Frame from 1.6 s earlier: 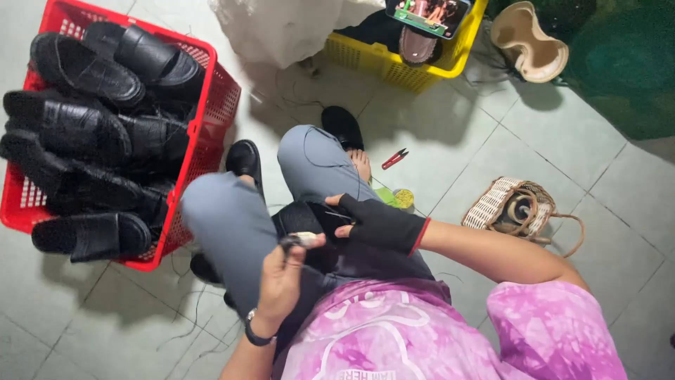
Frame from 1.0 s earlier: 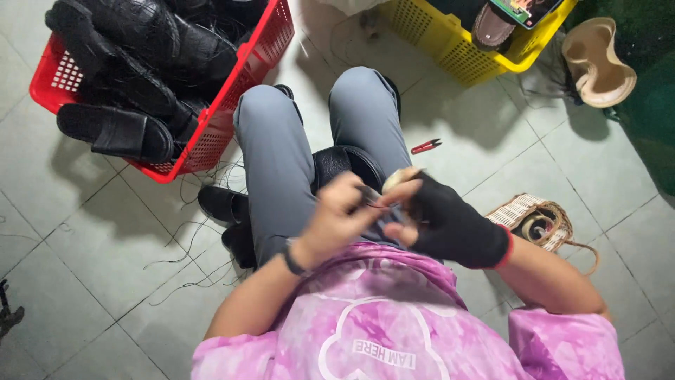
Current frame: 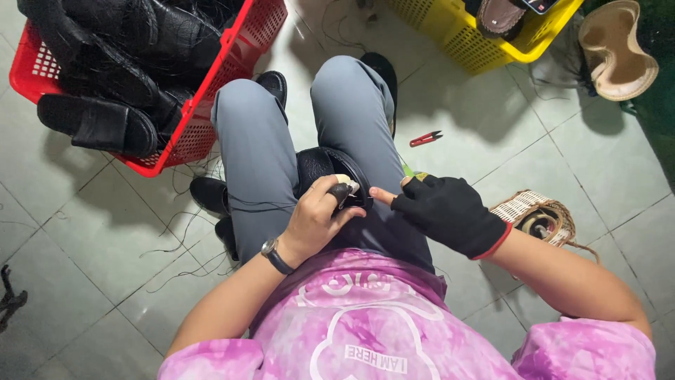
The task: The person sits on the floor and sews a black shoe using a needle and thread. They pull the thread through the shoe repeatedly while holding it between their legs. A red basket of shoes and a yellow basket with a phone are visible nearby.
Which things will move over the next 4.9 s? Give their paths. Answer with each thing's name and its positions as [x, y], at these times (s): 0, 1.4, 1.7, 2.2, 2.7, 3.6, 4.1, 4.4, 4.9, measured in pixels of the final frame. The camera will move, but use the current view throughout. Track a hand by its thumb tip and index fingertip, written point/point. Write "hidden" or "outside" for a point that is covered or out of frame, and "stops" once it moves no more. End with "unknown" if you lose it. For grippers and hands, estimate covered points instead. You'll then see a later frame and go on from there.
black slide sandal: [331, 177] [326, 171] [335, 173] [330, 179] [330, 179] [317, 184] stops
metal sewing needle: [365, 196] [365, 199] [369, 207] [347, 204] outside [394, 214] [360, 213] [362, 206] [344, 203]
black sewing thread: [264, 204] [262, 203] [262, 202] [342, 207] [526, 175] [252, 221] [288, 198] [306, 204] [253, 199]
left hand: [363, 209]/[352, 188] [378, 218]/[364, 193] [374, 210]/[359, 197] [343, 233]/[339, 182] [259, 182]/[236, 195] [362, 225]/[331, 216] [237, 188]/[221, 183] [269, 213]/[255, 207] [359, 217]/[341, 196]
right hand: [405, 204]/[374, 189] [399, 216]/[375, 195] [383, 217]/[377, 208] [364, 219]/[358, 212] outside [379, 217]/[373, 218] [388, 227]/[362, 213] [401, 213]/[362, 196] [392, 210]/[345, 197]

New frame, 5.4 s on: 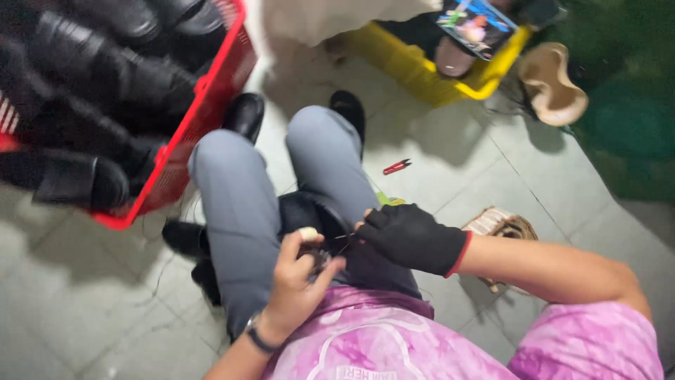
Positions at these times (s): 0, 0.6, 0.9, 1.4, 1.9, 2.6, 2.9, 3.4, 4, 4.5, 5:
metal sewing needle: [344, 235] [353, 238] [360, 253] [336, 259] [453, 193] [366, 259] [360, 263] hidden hidden hidden hidden
black sewing thread: [337, 248] [247, 247] [247, 243] [323, 267] [376, 229] [335, 220] [319, 220] [333, 248] [296, 254] stops
left hand: [337, 263]/[327, 257] [349, 253]/[340, 246] [351, 253]/[341, 229] [331, 285]/[325, 230] [284, 242]/[268, 246] [327, 259]/[344, 269] [288, 183]/[304, 199] [328, 260]/[331, 245] [160, 252]/[136, 239] [276, 229]/[265, 203] [271, 224]/[266, 206]
right hand: [369, 242]/[360, 225] [403, 239]/[365, 224] [374, 257]/[367, 250] [360, 260]/[347, 256] [525, 172]/[507, 177] [366, 245]/[346, 233] [369, 241]/[340, 227] [384, 218]/[377, 201] [408, 200]/[407, 181] [420, 238]/[421, 238] [414, 228]/[414, 227]

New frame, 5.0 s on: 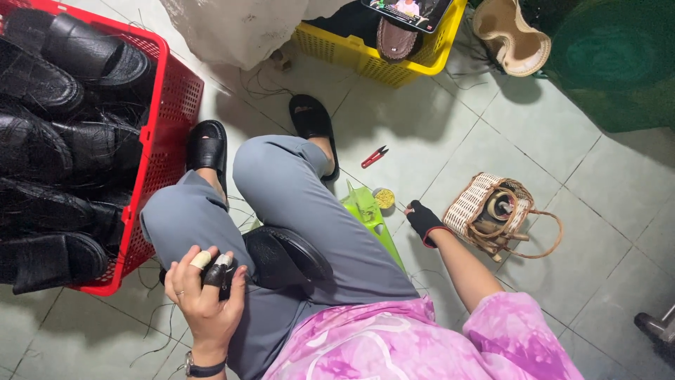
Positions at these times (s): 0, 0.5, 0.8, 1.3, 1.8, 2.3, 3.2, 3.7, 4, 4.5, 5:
metal sewing needle: hidden hidden hidden hidden hidden hidden hidden [412, 174] [385, 198] [349, 259] [339, 256]
left hand: [243, 270]/[232, 255] [241, 269]/[232, 256] [242, 271]/[232, 257] [241, 267]/[233, 254] [242, 266]/[235, 254] [242, 264]/[235, 251] [242, 265]/[236, 255] [246, 255]/[238, 246] [245, 260]/[237, 252] [239, 264]/[231, 256] [238, 265]/[230, 257]
right hand: [408, 212]/[409, 210] [405, 216]/[407, 214] [405, 216]/[406, 214] [405, 215]/[403, 215] [403, 212]/[399, 210] [399, 211]/[397, 212] [401, 210]/[407, 204] [417, 191]/[418, 184] [396, 217]/[394, 203] [356, 271]/[353, 258] [346, 268]/[344, 261]

